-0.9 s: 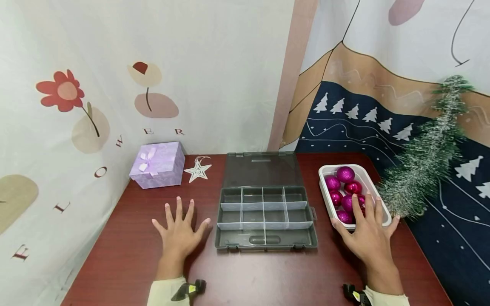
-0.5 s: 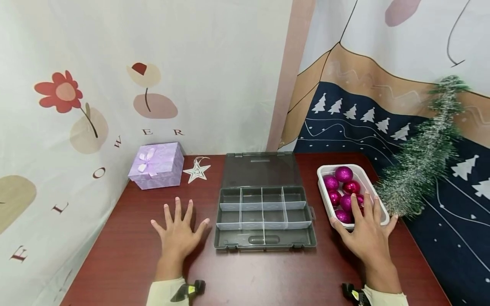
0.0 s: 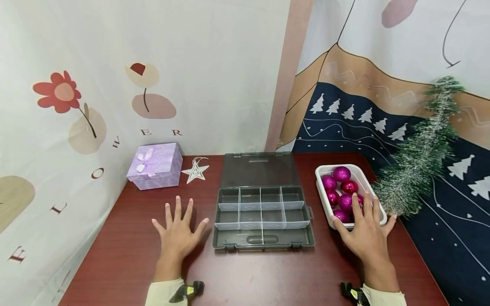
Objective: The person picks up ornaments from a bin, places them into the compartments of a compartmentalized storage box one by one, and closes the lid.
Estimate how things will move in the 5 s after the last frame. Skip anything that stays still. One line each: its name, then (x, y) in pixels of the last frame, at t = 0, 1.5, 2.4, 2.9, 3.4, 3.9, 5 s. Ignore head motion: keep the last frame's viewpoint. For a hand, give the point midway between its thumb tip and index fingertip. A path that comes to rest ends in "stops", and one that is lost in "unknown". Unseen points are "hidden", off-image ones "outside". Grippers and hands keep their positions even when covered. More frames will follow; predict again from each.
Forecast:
purple glitter ball ornament: (345, 202) (345, 202) (348, 198) (343, 190) (338, 186) (331, 182) (275, 179)
left hand: (192, 210) (211, 220) stops
right hand: (339, 207) (343, 200) (342, 196) (336, 187) (331, 186) (326, 181) (269, 177)

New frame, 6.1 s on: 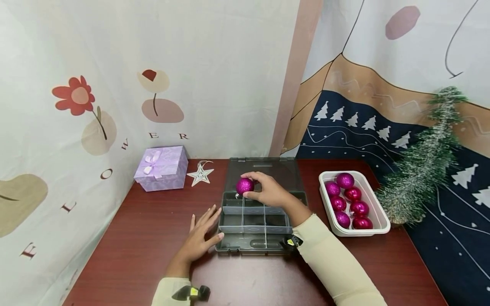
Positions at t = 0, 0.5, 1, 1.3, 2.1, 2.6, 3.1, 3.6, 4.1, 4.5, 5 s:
purple glitter ball ornament: (245, 186) (236, 190) (234, 195) (232, 198) stops
right hand: (236, 187) (227, 189) (225, 195) (225, 198) (227, 197) (244, 187) (277, 180) (306, 176) (327, 176) (336, 178) (339, 179)

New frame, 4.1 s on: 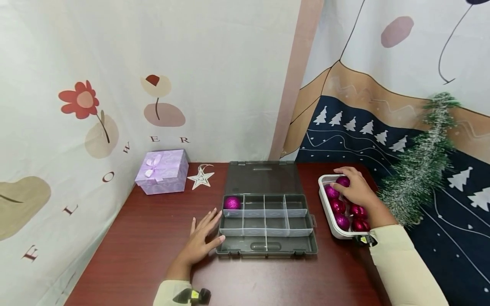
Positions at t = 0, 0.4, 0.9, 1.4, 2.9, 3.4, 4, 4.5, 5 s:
purple glitter ball ornament: (343, 183) (344, 183) (344, 184) (346, 181) (309, 174) (291, 174) (271, 181) (261, 187) (257, 190)
right hand: (326, 178) (335, 181) (338, 182) (340, 180) (306, 172) (288, 172) (267, 179) (256, 185) (253, 188)

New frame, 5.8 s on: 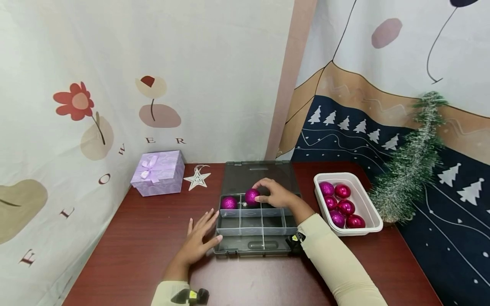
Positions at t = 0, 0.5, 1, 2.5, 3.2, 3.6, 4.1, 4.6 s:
right hand: (247, 195) (245, 201) (245, 203) (281, 186) (311, 182) (322, 184) stops

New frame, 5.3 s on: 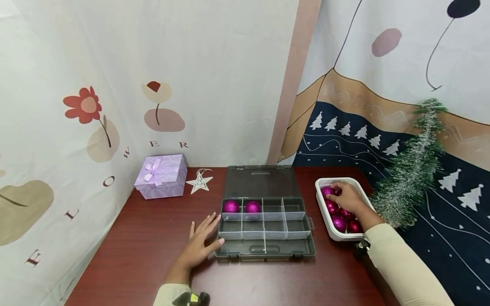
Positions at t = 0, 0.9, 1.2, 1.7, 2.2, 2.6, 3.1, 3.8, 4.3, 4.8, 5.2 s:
purple glitter ball ornament: (328, 192) (333, 187) (330, 184) (312, 188) (295, 190) (283, 192) (275, 195) (273, 203) (273, 205) stops
right hand: (323, 192) (332, 184) (328, 183) (310, 187) (293, 188) (280, 191) (271, 193) (268, 201) (267, 205) (268, 205) (272, 199)

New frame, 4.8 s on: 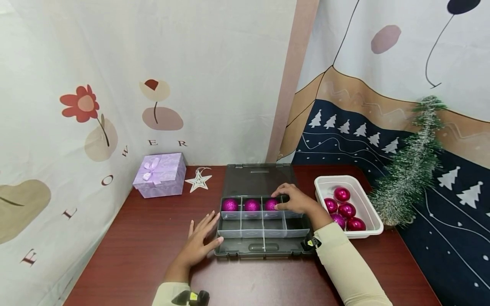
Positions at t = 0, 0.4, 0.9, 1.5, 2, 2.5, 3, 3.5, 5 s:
purple glitter ball ornament: (338, 221) (338, 221) (338, 221) (338, 221) (338, 221) (338, 221) (338, 221) (338, 220) (342, 203)
right hand: (267, 203) (271, 197) (289, 193) (313, 196) (326, 199) (333, 206) (332, 215) (330, 222) (340, 197)

